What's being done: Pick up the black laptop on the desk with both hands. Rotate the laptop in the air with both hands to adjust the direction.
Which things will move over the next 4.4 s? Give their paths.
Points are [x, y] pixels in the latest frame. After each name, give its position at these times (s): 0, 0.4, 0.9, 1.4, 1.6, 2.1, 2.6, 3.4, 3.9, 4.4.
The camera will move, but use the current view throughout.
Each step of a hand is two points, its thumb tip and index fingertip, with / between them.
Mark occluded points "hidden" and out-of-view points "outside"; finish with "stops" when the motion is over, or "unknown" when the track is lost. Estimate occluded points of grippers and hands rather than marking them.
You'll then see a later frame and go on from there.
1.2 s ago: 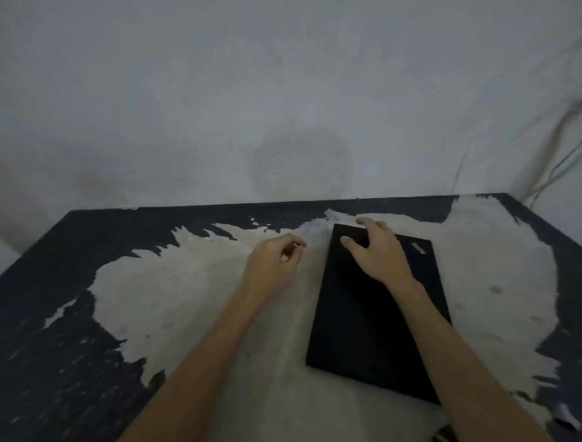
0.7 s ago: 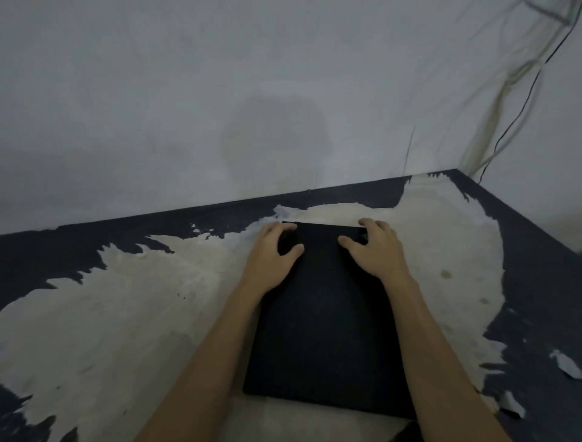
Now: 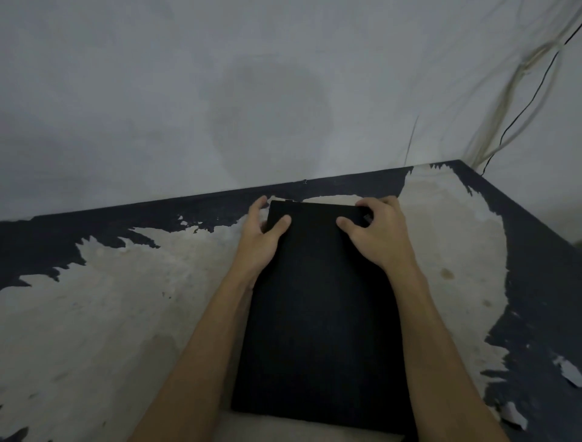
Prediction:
black ThinkPad laptop: [323, 303] [314, 285] [274, 237] [270, 242] [283, 253] [287, 281] [271, 250] [226, 177] [241, 169] [248, 184]
left hand: [287, 215]/[270, 194] [258, 194]/[261, 182] [181, 178]/[170, 167] [174, 177]/[174, 176] [171, 178]/[200, 197] [225, 205]/[235, 216] [192, 179]/[208, 190] [125, 180]/[149, 181] [149, 190]/[164, 189] [160, 191]/[165, 175]
right hand: [338, 218]/[357, 205] [330, 204]/[358, 177] [301, 200]/[326, 193] [306, 183]/[331, 226] [310, 184]/[329, 224] [283, 200]/[310, 233] [272, 181]/[297, 187] [269, 184]/[343, 158] [298, 178]/[334, 159] [316, 162]/[339, 140]

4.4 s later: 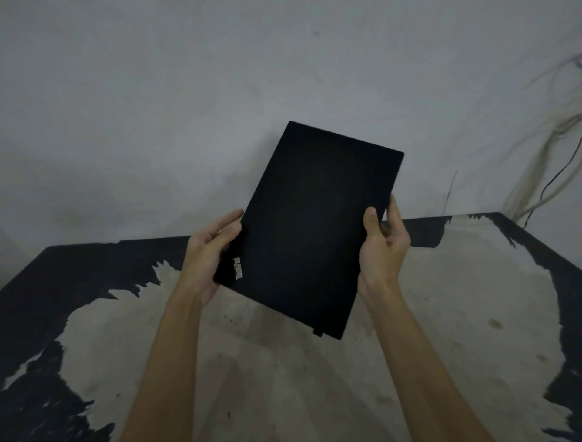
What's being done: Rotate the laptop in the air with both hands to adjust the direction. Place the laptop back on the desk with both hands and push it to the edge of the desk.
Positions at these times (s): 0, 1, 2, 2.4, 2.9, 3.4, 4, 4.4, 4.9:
black ThinkPad laptop: [314, 225] [246, 236] [239, 234] [260, 269] [264, 278] [264, 281] [263, 281] [260, 282] [267, 271]
left hand: [238, 226]/[242, 213] [187, 140]/[196, 159] [133, 206]/[157, 215] [174, 240]/[189, 250] [195, 258]/[200, 265] [198, 265]/[200, 272] [208, 278]/[191, 258] [224, 292]/[207, 258] [225, 280]/[219, 253]
right hand: [370, 210]/[390, 192] [263, 165]/[252, 132] [323, 205]/[353, 166] [334, 238]/[343, 214] [322, 248]/[326, 234] [314, 254]/[320, 251] [311, 272]/[325, 250] [307, 277]/[326, 250] [316, 267]/[322, 244]

